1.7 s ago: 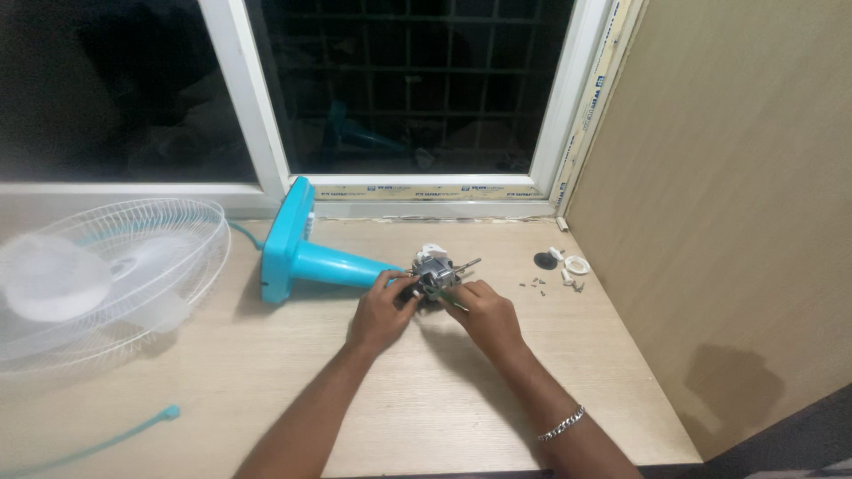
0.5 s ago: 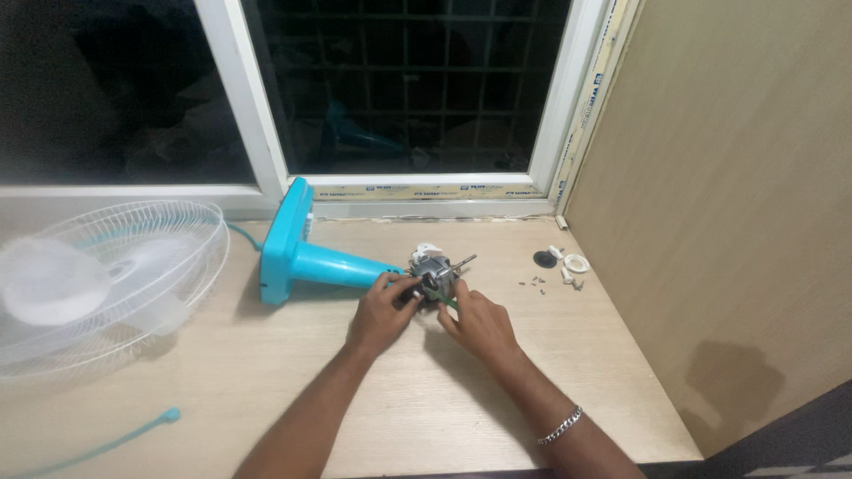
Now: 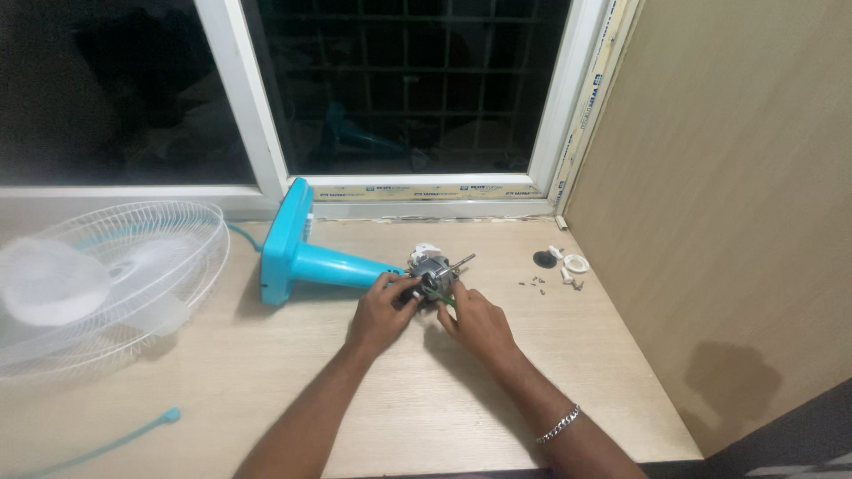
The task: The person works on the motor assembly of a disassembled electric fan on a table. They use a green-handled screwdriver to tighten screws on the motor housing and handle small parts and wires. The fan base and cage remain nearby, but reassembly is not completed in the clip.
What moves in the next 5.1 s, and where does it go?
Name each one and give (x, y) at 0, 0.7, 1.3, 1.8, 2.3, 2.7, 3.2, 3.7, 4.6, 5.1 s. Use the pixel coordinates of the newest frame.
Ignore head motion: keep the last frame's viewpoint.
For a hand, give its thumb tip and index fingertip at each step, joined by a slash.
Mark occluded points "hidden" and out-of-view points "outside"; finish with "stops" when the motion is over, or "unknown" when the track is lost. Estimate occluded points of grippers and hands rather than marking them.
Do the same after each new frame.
right hand: (443, 306)/(456, 293) (443, 302)/(450, 302) (438, 303)/(446, 301) (445, 308)/(448, 300) (443, 304)/(445, 305) (436, 299)/(442, 300) (434, 295)/(433, 304) (442, 303)/(439, 298) (442, 299)/(437, 288) (432, 285)/(427, 298)

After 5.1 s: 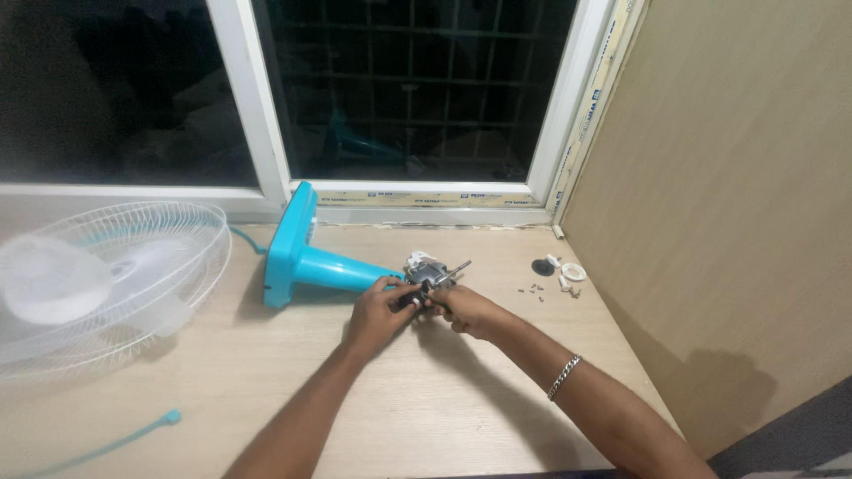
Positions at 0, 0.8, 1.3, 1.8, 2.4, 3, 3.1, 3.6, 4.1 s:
green-handled screwdriver: (438, 305) (446, 297) (458, 296) (459, 299) (459, 301) (452, 309) (453, 310) (448, 308) (445, 307)
left hand: (417, 307)/(419, 285) (418, 307)/(414, 281) (419, 320)/(417, 284) (425, 319)/(412, 287) (389, 295)/(380, 269) (419, 324)/(414, 285) (413, 320)/(413, 283) (415, 319)/(414, 283) (406, 318)/(412, 282)
right hand: (431, 291)/(426, 304) (447, 301)/(444, 295) (448, 300)/(445, 291) (451, 298)/(452, 294) (451, 306)/(453, 299) (443, 309)/(442, 298) stops

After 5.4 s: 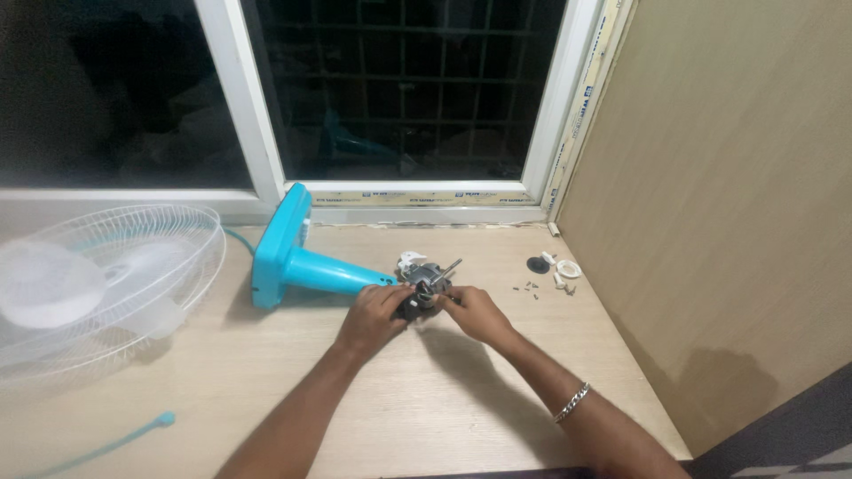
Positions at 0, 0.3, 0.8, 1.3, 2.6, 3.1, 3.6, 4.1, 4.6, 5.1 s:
green-handled screwdriver: (447, 298) (440, 297) (437, 298) (432, 297) (432, 304) (477, 291) (555, 269) (546, 269) (553, 265) (540, 270)
left hand: (406, 322)/(412, 287) (405, 320)/(411, 286) (405, 318)/(408, 286) (407, 320)/(408, 286) (403, 317)/(406, 285) (396, 313)/(406, 277) (377, 303)/(402, 267) (377, 300)/(386, 268) stops
right hand: (435, 300)/(437, 302) (443, 303)/(446, 298) (431, 296)/(426, 303) (442, 305)/(439, 299) (426, 292)/(421, 304) (470, 271)/(461, 281) (546, 271)/(547, 277) (537, 277)/(543, 278) (543, 270)/(549, 273) (526, 281)/(535, 280)

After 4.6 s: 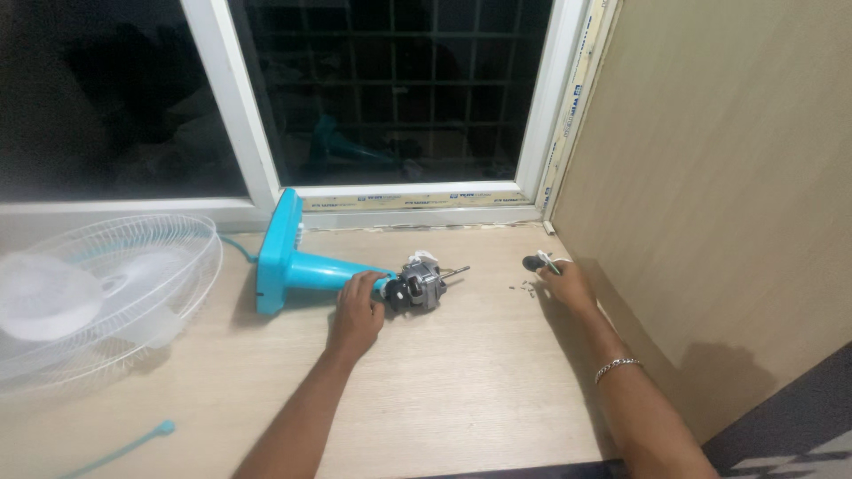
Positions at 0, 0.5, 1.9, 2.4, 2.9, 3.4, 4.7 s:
green-handled screwdriver: (550, 266) (537, 272) (533, 267) (535, 265) (543, 281) (541, 270) (492, 258)
left hand: (375, 303)/(381, 274) (373, 303)/(380, 274) (365, 280)/(365, 276) (367, 281)/(368, 277) (367, 282)/(368, 278) (366, 280)/(368, 277) (394, 297)/(390, 278)
right hand: (540, 272)/(547, 274) (524, 282)/(532, 282) (524, 280)/(527, 274) (533, 276)/(538, 269) (540, 294)/(533, 286) (534, 285)/(537, 277) (474, 266)/(472, 261)

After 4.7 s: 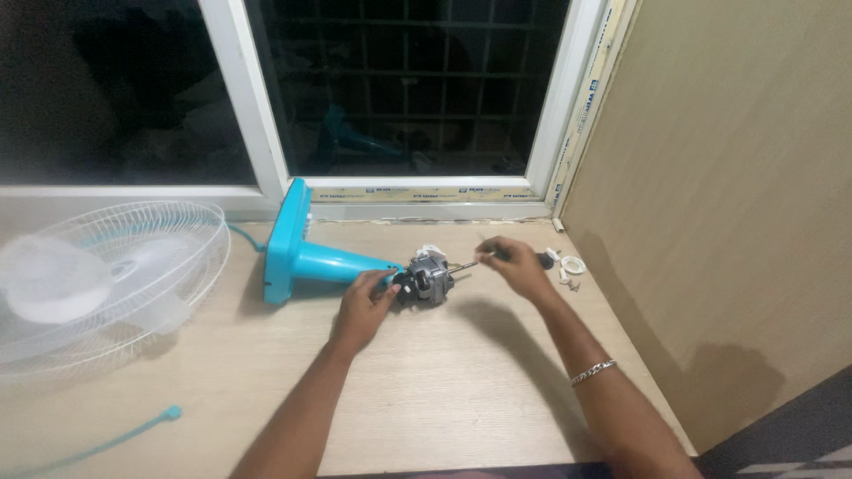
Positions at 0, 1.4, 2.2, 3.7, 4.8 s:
green-handled screwdriver: (498, 251) (429, 306) (424, 306) (434, 292) (447, 313)
left hand: (399, 287)/(395, 268) (398, 307)/(408, 276) (404, 310)/(409, 276) (414, 300)/(410, 272) (415, 306)/(412, 272)
right hand: (480, 259)/(478, 254) (417, 313)/(416, 306) (417, 317)/(415, 306) (432, 299)/(421, 284) (433, 314)/(434, 301)

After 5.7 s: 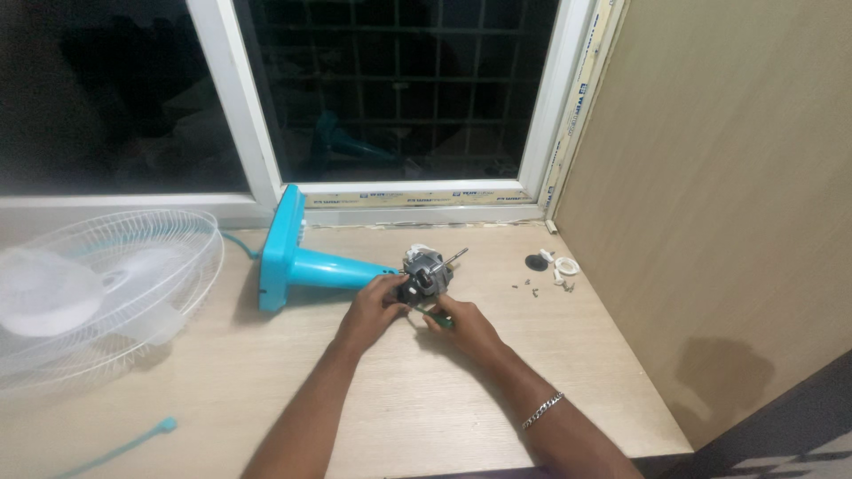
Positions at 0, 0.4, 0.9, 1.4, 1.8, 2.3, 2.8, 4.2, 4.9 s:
right hand: (420, 331)/(422, 313) (420, 329)/(427, 315) (425, 329)/(433, 317) (431, 325)/(438, 316) (432, 328)/(435, 314) (430, 329)/(438, 311) (434, 327)/(443, 326) (427, 318)/(438, 327) (432, 317)/(437, 325)

